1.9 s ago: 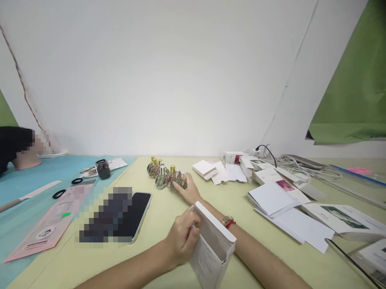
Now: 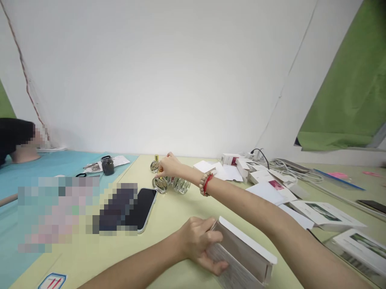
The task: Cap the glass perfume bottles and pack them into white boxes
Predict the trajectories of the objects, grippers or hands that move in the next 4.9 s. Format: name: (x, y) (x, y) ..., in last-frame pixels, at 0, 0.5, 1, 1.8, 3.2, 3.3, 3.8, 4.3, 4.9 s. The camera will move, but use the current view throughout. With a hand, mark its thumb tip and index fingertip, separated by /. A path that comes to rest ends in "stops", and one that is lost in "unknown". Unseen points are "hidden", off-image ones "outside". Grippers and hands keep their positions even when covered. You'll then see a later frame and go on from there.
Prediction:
white perfume box with dark yellow picture: (241, 257) (218, 220) (216, 214) (200, 202) (198, 199) (199, 199) (197, 195) stops
round glass perfume bottle with gold cap: (160, 183) (187, 192) (207, 191) (223, 162) (200, 186) hidden hidden hidden hidden
left hand: (228, 271)/(220, 242) (209, 226)/(207, 216) (204, 217)/(208, 214) (194, 197)/(193, 189) (192, 197)/(191, 186) (193, 198)/(189, 185) (191, 195)/(185, 179) (190, 192)/(188, 179) (193, 187)/(193, 187)
right hand: (156, 179)/(165, 174) (187, 191)/(189, 186) (206, 195)/(198, 186) (225, 162)/(224, 153) (203, 182)/(197, 186) (206, 180)/(200, 183) (208, 182)/(204, 181) (208, 183)/(205, 187) (206, 185)/(205, 182)

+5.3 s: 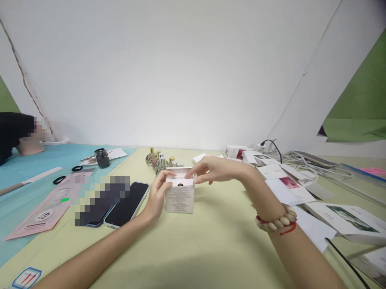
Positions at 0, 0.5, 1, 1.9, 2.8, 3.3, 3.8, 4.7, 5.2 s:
left hand: (171, 182)/(174, 178) (172, 178)/(171, 174) (172, 183)/(169, 178) (185, 194)/(184, 188) (186, 195)/(183, 192) (186, 196)/(181, 186) (184, 194)/(180, 187) (188, 195)/(180, 194) (184, 194)/(183, 187)
right hand: (196, 184)/(188, 181) (186, 175)/(177, 170) (193, 187)/(178, 180) (193, 188)/(181, 184) (193, 190)/(181, 184) (191, 180)/(187, 188) (190, 180)/(188, 188) (192, 192)/(182, 185) (195, 196)/(181, 182)

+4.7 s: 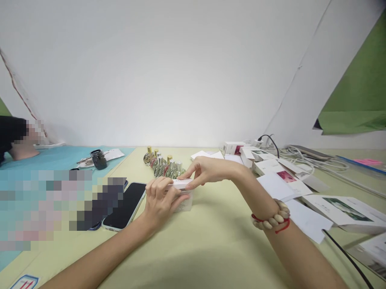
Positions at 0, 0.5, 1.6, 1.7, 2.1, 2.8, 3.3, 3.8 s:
white perfume box with dark yellow picture: (182, 197) (182, 196) (192, 195) (206, 193) (211, 172) (192, 161) (180, 155) (179, 154)
left hand: (185, 194)/(177, 193) (182, 193)/(180, 186) (191, 208)/(179, 189) (189, 211)/(182, 192) (187, 208)/(188, 206) (186, 209)/(188, 206) (186, 209)/(188, 204) (188, 205)/(188, 202)
right hand: (189, 191)/(180, 183) (193, 194)/(179, 181) (206, 204)/(192, 189) (216, 201)/(204, 186) (215, 172)/(206, 161) (194, 172)/(202, 150) (183, 165)/(189, 154) (188, 164)/(191, 156)

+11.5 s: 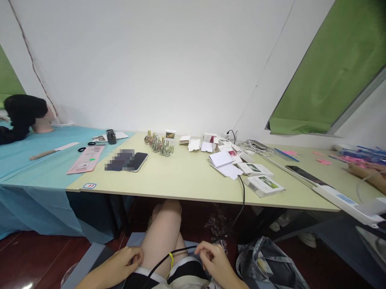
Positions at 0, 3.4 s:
right hand: (201, 253)/(196, 257) (200, 285)/(197, 282)

